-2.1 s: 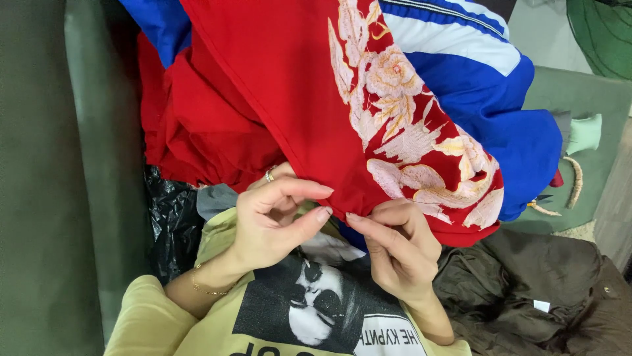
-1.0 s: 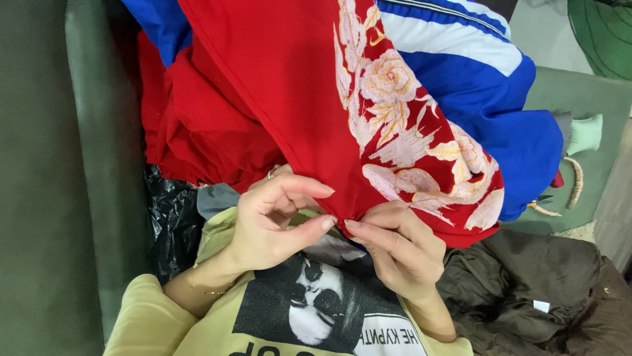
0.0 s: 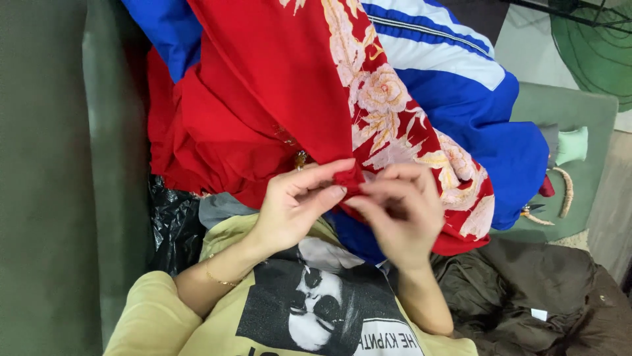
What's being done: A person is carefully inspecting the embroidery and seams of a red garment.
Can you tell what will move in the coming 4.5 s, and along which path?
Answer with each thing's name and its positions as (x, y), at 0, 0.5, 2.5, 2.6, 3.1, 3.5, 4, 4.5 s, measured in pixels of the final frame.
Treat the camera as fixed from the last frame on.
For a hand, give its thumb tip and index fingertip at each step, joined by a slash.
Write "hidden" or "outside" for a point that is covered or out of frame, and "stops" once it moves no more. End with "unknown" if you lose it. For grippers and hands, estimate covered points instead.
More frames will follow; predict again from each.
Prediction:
red embroidered garment: (321, 114) (330, 107) (310, 109) (312, 104) (319, 107) (301, 111) stops
left hand: (345, 192)/(352, 163) (345, 205)/(350, 181) (333, 191)/(326, 201) (318, 185)/(308, 196) (371, 211)/(384, 192) (321, 176)/(322, 156) (315, 195)/(310, 168) (319, 198)/(315, 168)
right hand: (356, 188)/(367, 182) (488, 107)/(478, 132) unknown

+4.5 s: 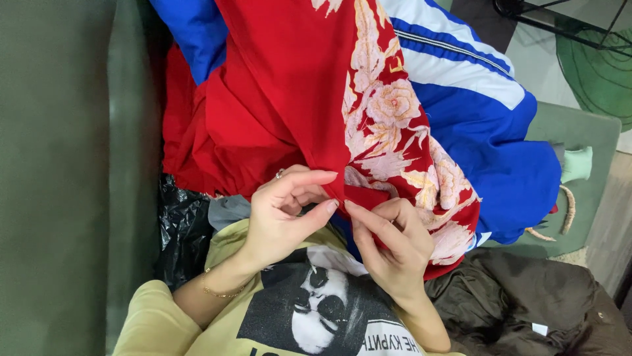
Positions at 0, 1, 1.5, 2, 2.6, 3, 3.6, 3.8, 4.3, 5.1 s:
left hand: (335, 205)/(333, 176) (335, 212)/(333, 184) (333, 216)/(333, 176) (332, 219)/(330, 183) (326, 201)/(327, 175) (328, 205)/(327, 175) (330, 213)/(329, 178) (331, 215)/(330, 179) (334, 214)/(330, 177) (322, 207)/(320, 178)
right hand: (357, 213)/(353, 202) (354, 218)/(351, 208) (360, 222)/(344, 216) (350, 224)/(341, 218) (352, 216)/(347, 214) (353, 217)/(344, 212) (347, 221)/(342, 219) (350, 216)/(344, 217) (361, 211)/(347, 212) (354, 215)/(343, 214)

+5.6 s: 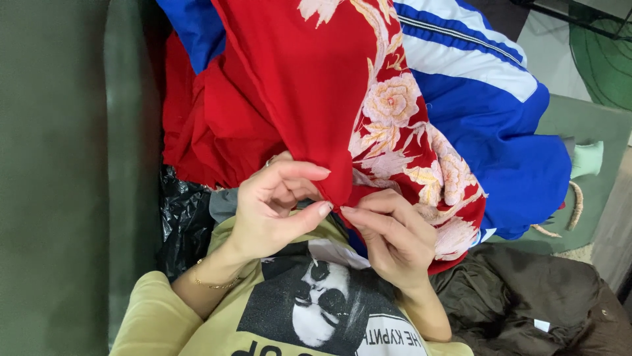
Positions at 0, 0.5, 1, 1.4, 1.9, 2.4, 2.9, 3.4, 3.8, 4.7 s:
left hand: (328, 209)/(327, 169) (334, 212)/(332, 172) (324, 196)/(323, 167) (321, 198)/(319, 168) (327, 206)/(323, 165) (320, 200)/(319, 172) (320, 201)/(318, 168) (324, 209)/(322, 169) (322, 208)/(318, 174) (340, 200)/(340, 160)
right hand: (356, 212)/(344, 213) (356, 209)/(347, 214) (360, 203)/(346, 201) (352, 207)/(341, 205) (357, 205)/(342, 208) (362, 206)/(345, 205) (360, 206)/(342, 206) (358, 209)/(341, 210) (342, 210)/(338, 208) (342, 185)/(338, 190)

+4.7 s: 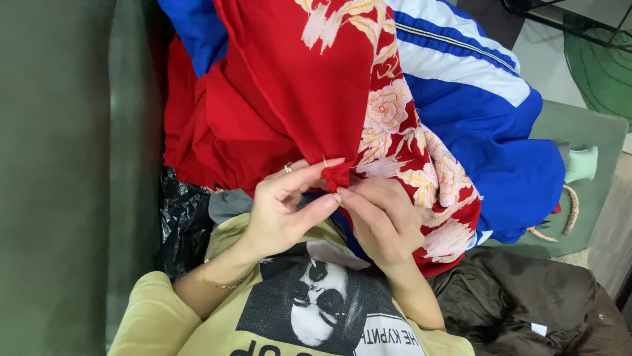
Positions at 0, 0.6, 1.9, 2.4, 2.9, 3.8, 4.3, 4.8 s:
red embroidered garment: (328, 119) (328, 114) (328, 116) (325, 121) (314, 115) (338, 119) (359, 135) (346, 107)
left hand: (339, 199)/(339, 160) (336, 189)/(346, 157) (314, 177)/(319, 187) (317, 181)/(317, 181) (279, 144)/(278, 135) (286, 54)/(248, 31) unknown
right hand: (341, 184)/(337, 190) (371, 151)/(373, 160) unknown

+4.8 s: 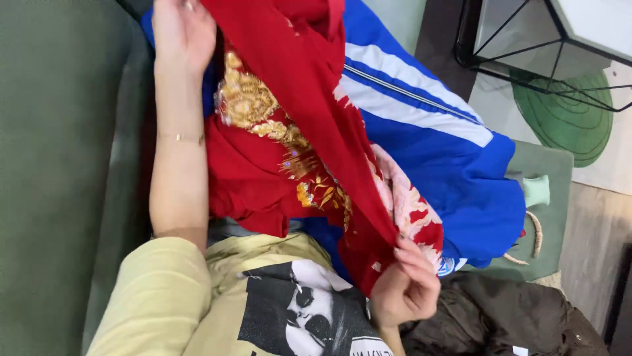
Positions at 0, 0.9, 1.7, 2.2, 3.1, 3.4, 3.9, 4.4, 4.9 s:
red embroidered garment: (326, 133) (313, 144) stops
right hand: (408, 266)/(409, 271) (370, 239)/(367, 238) (352, 228)/(350, 216) (356, 233)/(344, 221) (355, 233)/(343, 223) (353, 235)/(345, 223) (356, 233)/(343, 224) (348, 232)/(340, 225) (345, 229)/(342, 219)

